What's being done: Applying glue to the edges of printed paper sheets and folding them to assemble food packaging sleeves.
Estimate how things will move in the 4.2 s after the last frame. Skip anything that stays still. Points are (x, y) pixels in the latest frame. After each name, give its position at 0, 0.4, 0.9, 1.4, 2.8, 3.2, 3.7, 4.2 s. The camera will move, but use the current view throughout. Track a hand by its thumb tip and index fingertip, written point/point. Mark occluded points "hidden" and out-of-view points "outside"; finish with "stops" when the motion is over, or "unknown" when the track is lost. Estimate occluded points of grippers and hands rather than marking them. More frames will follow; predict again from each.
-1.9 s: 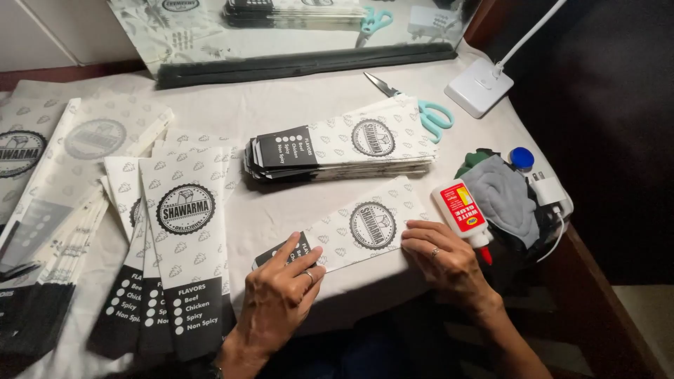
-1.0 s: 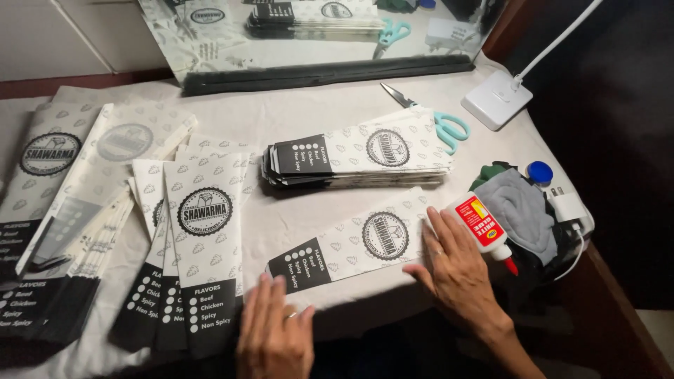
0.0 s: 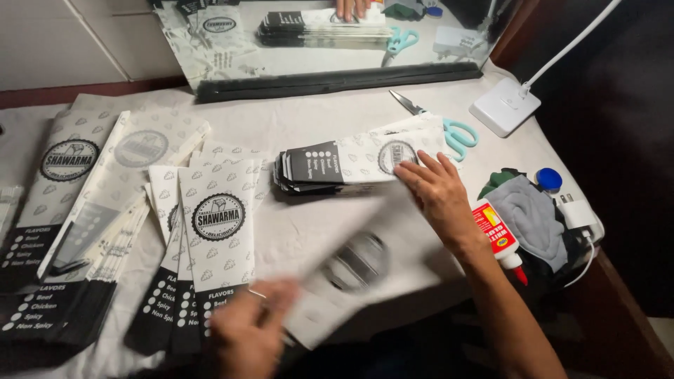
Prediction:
white glue bottle with red label: (497, 234) (497, 234) (533, 244) (490, 257) (494, 233) stops
printed shawarma paper sleeve: (332, 279) (213, 234) (208, 238) stops
printed shawarma paper sleeve: (369, 160) (359, 245) (370, 242) stops
left hand: (291, 291)/(290, 285) (186, 257)/(177, 253) (353, 277)/(353, 260) (342, 243)/(334, 243) (344, 281)/(337, 278) (345, 278)/(345, 277) (343, 294)/(351, 274) (348, 301)/(329, 272)
right hand: (405, 185)/(394, 169) (429, 263)/(431, 254) (519, 249)/(532, 235) (477, 268)/(493, 253) (491, 224)/(512, 211) (429, 263)/(426, 259) (380, 291)/(368, 258) (423, 259)/(430, 232)

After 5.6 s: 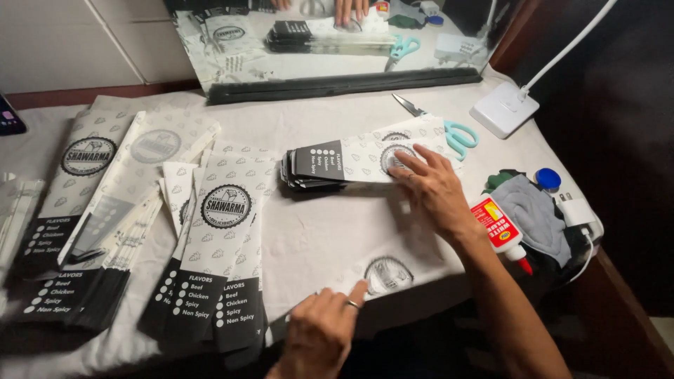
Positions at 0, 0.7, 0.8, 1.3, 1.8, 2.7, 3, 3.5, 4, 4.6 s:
white glue bottle with red label: (498, 228) (488, 223) (488, 227) (486, 250) (515, 244) (342, 263) (491, 226) (493, 221) stops
printed shawarma paper sleeve: (358, 290) (227, 235) stops
printed shawarma paper sleeve: (372, 161) (373, 232) stops
left hand: (350, 300)/(365, 283) (331, 264)/(331, 240) (348, 269)/(349, 245) (345, 245)/(342, 244) (343, 235)/(336, 238) (338, 230)/(337, 234) (354, 280)/(352, 262) (353, 269)/(351, 268) (350, 285)/(358, 266) (381, 286)/(373, 248)
right hand: (397, 183)/(389, 169) (470, 241)/(505, 199) (474, 240)/(494, 221) (467, 262)/(500, 243) (504, 249)/(535, 238) (341, 274)/(355, 252) (495, 216)/(513, 201) (433, 257)/(429, 250) (389, 283)/(377, 250) (426, 243)/(428, 221)

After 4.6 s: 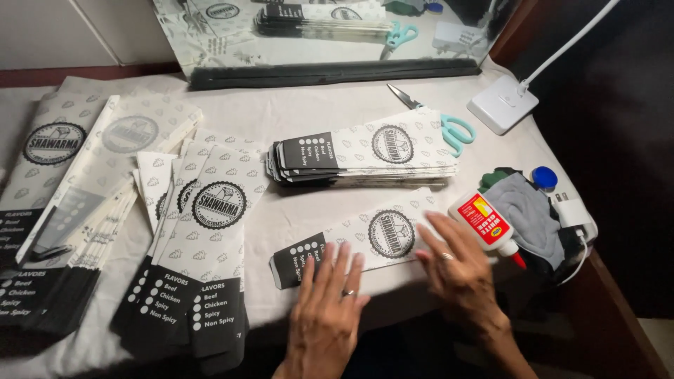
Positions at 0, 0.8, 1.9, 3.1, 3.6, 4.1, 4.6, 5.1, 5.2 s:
white glue bottle with red label: (485, 224) (485, 224) (485, 224) (508, 261) (514, 254) (420, 264) (374, 254) (481, 216) (486, 224)
printed shawarma paper sleeve: (363, 238) (357, 258) (340, 310) (209, 232) stops
printed shawarma paper sleeve: (364, 147) (364, 147) (382, 193) (365, 241) (364, 235) (363, 236) (364, 238) stops
left hand: (368, 294)/(360, 255) (313, 289)/(284, 256) (345, 329)/(344, 327) (345, 272)/(338, 268) (331, 239)/(327, 239) (333, 233)/(332, 234) (333, 236)/(330, 238) (318, 284)/(317, 279) (300, 289)/(318, 277)
right hand: (417, 250)/(420, 226) (392, 262)/(405, 209) (414, 215)/(409, 201) (500, 275)/(526, 260) (510, 262)/(533, 252) (419, 275)/(439, 263) (382, 264)/(389, 252) (449, 250)/(456, 235) (439, 271)/(426, 255)

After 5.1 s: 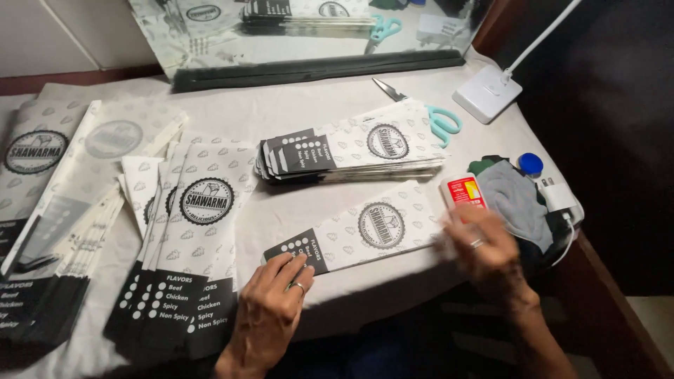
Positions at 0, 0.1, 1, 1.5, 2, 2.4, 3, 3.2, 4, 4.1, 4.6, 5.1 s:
white glue bottle with red label: (465, 200) (471, 207) (471, 207) (471, 207) (471, 207) (471, 207) (471, 207) (471, 207) (481, 208) (509, 210) (475, 240) (445, 244)
printed shawarma paper sleeve: (354, 232) (355, 232) (354, 234) (351, 233) (353, 233) (354, 236) (352, 274) (288, 241) (191, 227) stops
printed shawarma paper sleeve: (360, 145) (360, 145) (360, 145) (360, 145) (360, 145) (360, 145) (359, 146) (364, 168) (359, 234) stops
left hand: (310, 275)/(309, 271) (293, 282)/(310, 269) (311, 280)/(325, 268) (328, 282)/(325, 264) (371, 228)/(365, 205) (280, 275)/(256, 248) (344, 279)/(357, 264) (259, 260)/(248, 263) (330, 274)/(332, 248) (330, 270)/(332, 253) (320, 233)/(317, 231) (320, 229)/(316, 230)
right hand: (438, 236)/(443, 220) (428, 257)/(415, 242) (373, 306)/(360, 265) (378, 249)/(373, 229) (384, 246)/(387, 191) (381, 252)/(394, 187) (392, 176)/(376, 144) (400, 183)/(389, 179) (477, 223)/(482, 203) (495, 224)/(505, 202) (462, 243)/(490, 231) (427, 256)/(449, 234)

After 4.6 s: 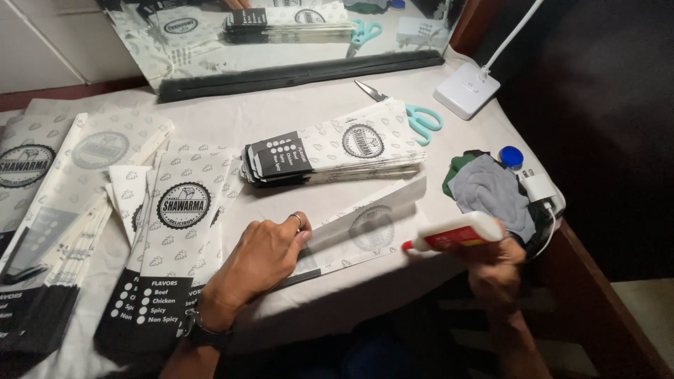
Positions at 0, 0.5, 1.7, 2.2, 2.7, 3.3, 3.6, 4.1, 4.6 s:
white glue bottle with red label: (456, 235) (427, 240) (454, 203) (454, 203) (454, 203) (454, 203) (454, 203) (495, 216) (459, 237)
printed shawarma paper sleeve: (345, 232) (344, 232) (346, 237) (342, 237) (283, 251) (170, 240) stops
printed shawarma paper sleeve: (336, 146) (336, 146) (336, 146) (336, 146) (334, 147) (339, 169) (338, 234) (338, 234) (340, 228)
left hand: (306, 236)/(304, 234) (305, 231)/(302, 232) (328, 261)/(333, 248) (307, 288)/(304, 257) (238, 280)/(233, 291) (195, 240)/(188, 232) (317, 278)/(316, 256) (313, 263)/(309, 259) (300, 235)/(295, 236)
right hand: (446, 239)/(472, 226) (413, 253)/(433, 231) (404, 239)/(406, 227) (422, 265)/(427, 238) (375, 173)/(369, 143) (375, 182)/(366, 173) (398, 233)/(394, 223) (487, 222)/(497, 212) (457, 251)/(468, 231)

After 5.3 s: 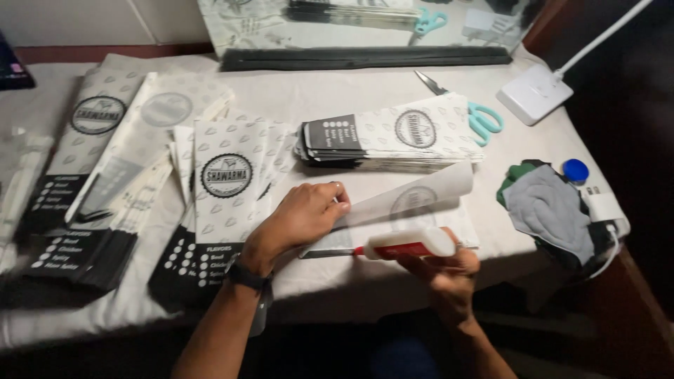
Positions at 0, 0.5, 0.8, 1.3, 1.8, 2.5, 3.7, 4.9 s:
white glue bottle with red label: (409, 246) (501, 208) (517, 206) (545, 212) (545, 212) (545, 212) (536, 222) (515, 207)
printed shawarma paper sleeve: (384, 213) (387, 222) (387, 220) (386, 223) (391, 255) (229, 204) stops
printed shawarma paper sleeve: (386, 131) (386, 131) (386, 131) (386, 131) (386, 131) (382, 220) (380, 216) (384, 219)
left hand: (343, 207)/(345, 209) (348, 226)/(353, 223) (365, 265)/(377, 239) (334, 280)/(346, 243) (372, 269)/(387, 253) (319, 245)/(327, 233) (346, 216)/(341, 220) (353, 247)/(357, 235)
right hand: (397, 255)/(411, 244) (507, 214)/(511, 210) (522, 210)/(546, 186) (449, 272)/(451, 240) (472, 187)/(472, 175) (428, 248)/(428, 236) (527, 237)/(551, 224) (528, 206)/(547, 195)

